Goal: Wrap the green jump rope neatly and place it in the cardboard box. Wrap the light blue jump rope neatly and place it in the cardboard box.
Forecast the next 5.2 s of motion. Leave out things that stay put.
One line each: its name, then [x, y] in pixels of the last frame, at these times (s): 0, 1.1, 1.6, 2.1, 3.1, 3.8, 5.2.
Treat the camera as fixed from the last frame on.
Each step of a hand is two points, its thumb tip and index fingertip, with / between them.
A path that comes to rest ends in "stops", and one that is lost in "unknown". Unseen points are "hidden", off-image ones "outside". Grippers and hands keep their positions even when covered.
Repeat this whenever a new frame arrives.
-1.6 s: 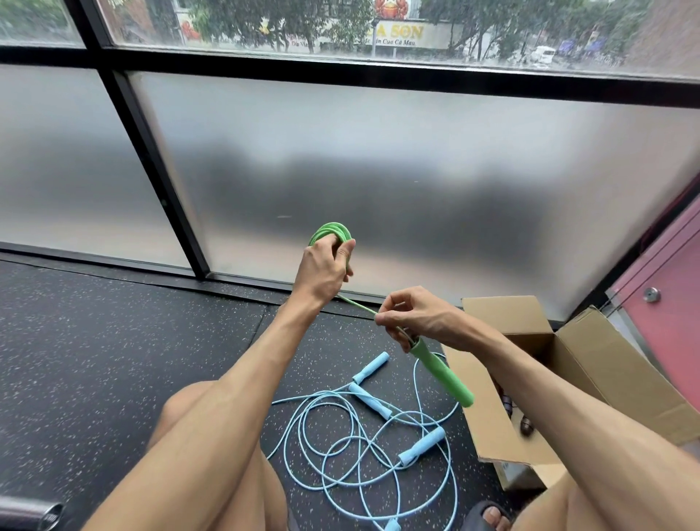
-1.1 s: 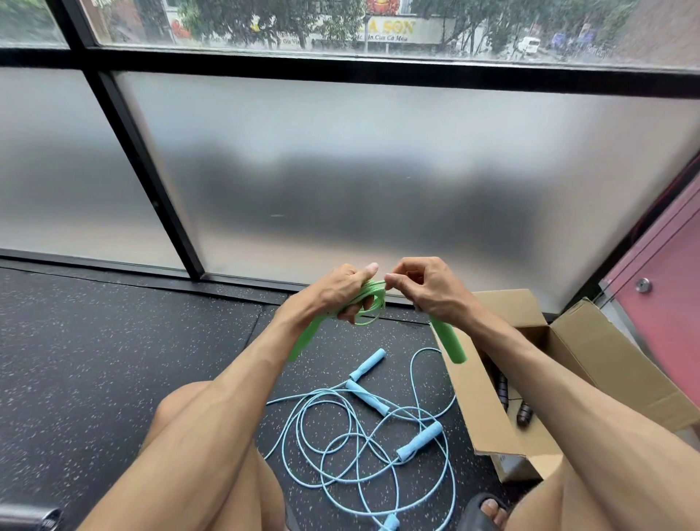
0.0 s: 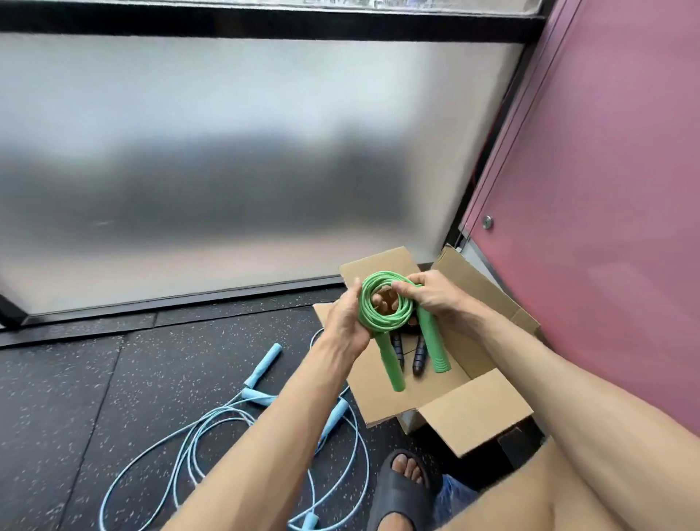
green jump rope: [385, 304] [374, 339] [372, 339] [381, 327] [388, 337] stops
light blue jump rope: [224, 438] [224, 438] [224, 438] [224, 438] [264, 448] [249, 412] [157, 351]
right hand: [389, 285]/[392, 302] [376, 327]/[381, 325] [382, 326]/[384, 331] [403, 319]/[399, 317] [277, 370]/[278, 377] [253, 364]/[252, 352] [243, 290]/[246, 300]

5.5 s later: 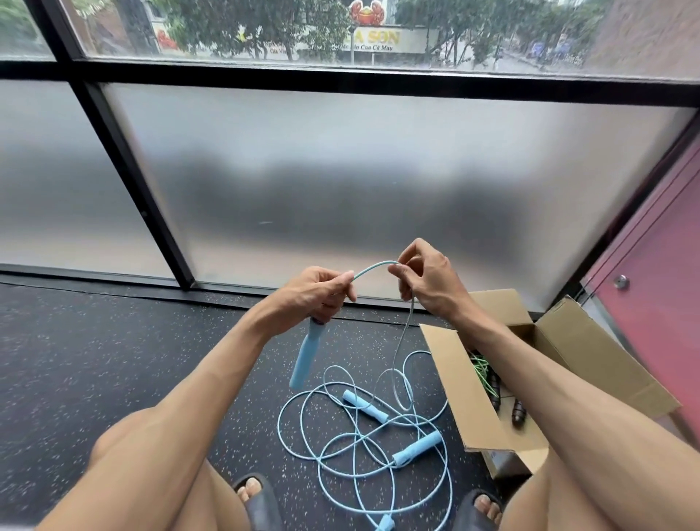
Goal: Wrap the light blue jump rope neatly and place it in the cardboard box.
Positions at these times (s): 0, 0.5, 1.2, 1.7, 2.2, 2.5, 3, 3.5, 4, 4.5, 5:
light blue jump rope: [345, 312] [336, 287] [331, 293] [345, 282] [310, 277] [306, 283] [343, 293] [316, 265] [283, 267] [328, 295] [338, 278]
left hand: [355, 276]/[356, 298] [316, 235]/[330, 231] [348, 271]/[354, 281] [340, 250]/[358, 263] [298, 232]/[310, 240] [319, 247]/[323, 259] [352, 266]/[359, 294] [300, 227]/[318, 229] [281, 233]/[291, 243] [340, 277]/[344, 307] [332, 247]/[344, 262]
right hand: [391, 267]/[403, 269] [365, 306]/[372, 304] [357, 274]/[360, 283] [375, 266]/[384, 272] [356, 324]/[364, 320] [344, 307]/[348, 314] [365, 267]/[376, 271] [366, 307]/[373, 305] [343, 313]/[350, 315] [366, 270]/[370, 277] [367, 281]/[372, 286]

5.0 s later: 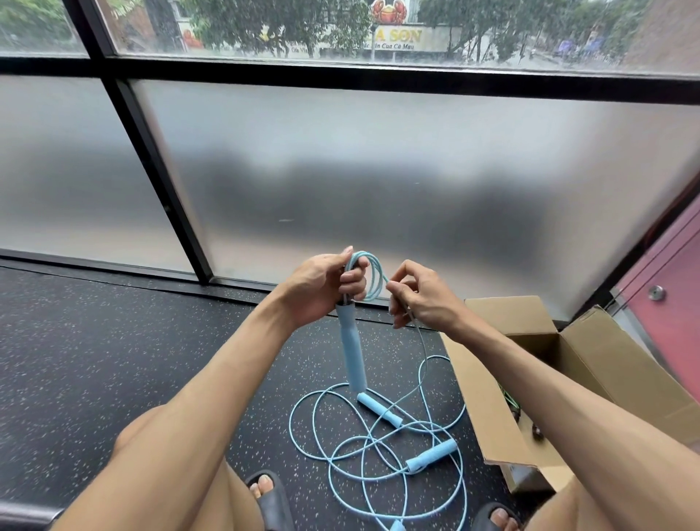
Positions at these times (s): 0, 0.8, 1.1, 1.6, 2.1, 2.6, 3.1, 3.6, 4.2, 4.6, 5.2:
light blue jump rope: [361, 279] [321, 264] [348, 297] [363, 286] [331, 260] [313, 254] [357, 298] [344, 254] [321, 264] [348, 272] [366, 282]
left hand: [355, 248]/[367, 264] [332, 245]/[334, 259] [362, 273]/[367, 297] [362, 252]/[362, 276] [321, 227]/[335, 228] [324, 242]/[324, 253] [368, 267]/[369, 306] [325, 223]/[350, 239] [325, 230]/[333, 246] [361, 259]/[357, 278] [362, 247]/[373, 274]
right hand: [389, 283]/[395, 289] [369, 314]/[373, 325] [386, 274]/[383, 291] [388, 267]/[387, 283] [373, 339]/[378, 339] [360, 306]/[363, 323] [395, 262]/[393, 277] [384, 300]/[383, 315] [362, 335]/[368, 345] [373, 283]/[367, 301] [390, 265]/[392, 277]

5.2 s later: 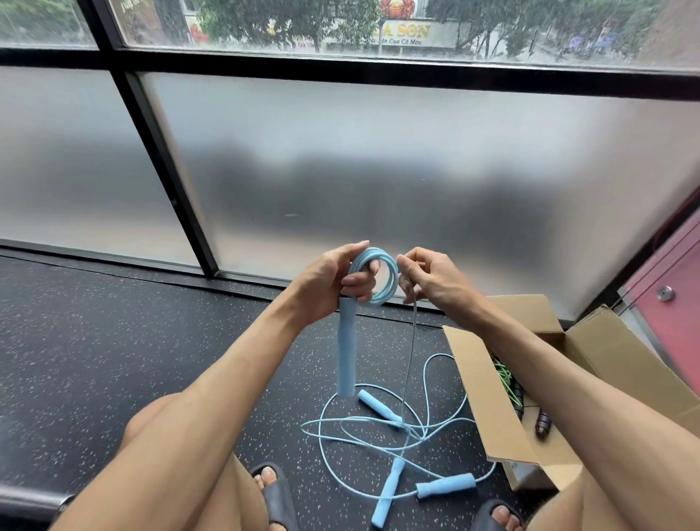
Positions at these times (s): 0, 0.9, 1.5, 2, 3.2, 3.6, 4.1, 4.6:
light blue jump rope: [372, 277] [311, 247] [347, 287] [367, 282] [335, 244] [364, 289] [363, 281] [350, 255]
left hand: [369, 242]/[379, 269] [306, 220]/[319, 227] [356, 269]/[360, 288] [367, 246]/[373, 277] [350, 238]/[347, 254] [376, 270]/[373, 302] [366, 248]/[369, 276] [348, 227]/[366, 237]
right hand: [396, 260]/[398, 273] [389, 343]/[396, 342] [396, 277]/[396, 292] [395, 267]/[396, 284] [361, 307]/[363, 325] [386, 273]/[389, 283] [386, 283]/[386, 295] [370, 307]/[375, 318]

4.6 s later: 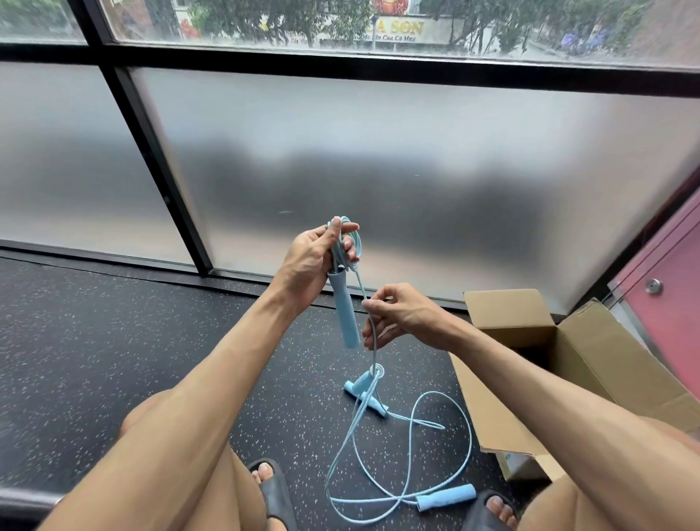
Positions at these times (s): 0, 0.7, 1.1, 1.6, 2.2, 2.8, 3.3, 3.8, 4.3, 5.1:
light blue jump rope: [345, 251] [351, 266] [366, 302] [362, 269] [331, 240] [340, 259] [365, 290] [342, 237] [309, 232] [365, 290]
left hand: [342, 222]/[359, 232] [368, 277]/[351, 283] [383, 273]/[371, 308] [353, 234]/[367, 258] [339, 222]/[346, 238] [363, 263]/[347, 277] [379, 252]/[369, 288] [317, 209]/[348, 222] [327, 229]/[324, 244] [374, 254]/[372, 286]
right hand: [364, 302]/[369, 312] [366, 300]/[368, 308] [382, 271]/[388, 276] [378, 294]/[377, 305] [369, 291]/[367, 302] [376, 286]/[379, 296] [390, 257]/[399, 267] [382, 297]/[390, 302] [362, 315]/[366, 326] [394, 262]/[397, 275]

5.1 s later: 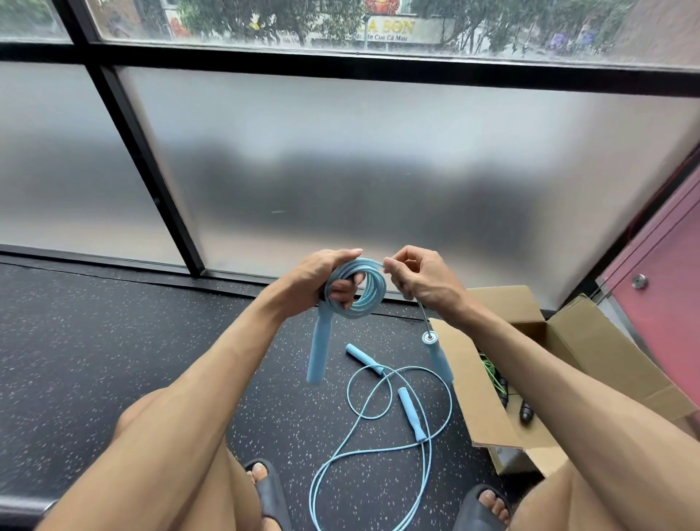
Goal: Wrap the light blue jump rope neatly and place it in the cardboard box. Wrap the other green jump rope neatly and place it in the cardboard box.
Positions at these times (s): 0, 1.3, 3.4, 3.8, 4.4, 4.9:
light blue jump rope: [355, 288] [389, 283] [575, 416] [579, 422] [588, 402] [559, 393]
left hand: [364, 252]/[362, 284] [406, 287]/[395, 297] [561, 422]/[557, 415] [567, 436]/[568, 433] [540, 380]/[539, 380] [493, 371]/[490, 353]
right hand: [384, 260]/[387, 273] [402, 271]/[391, 308] unknown

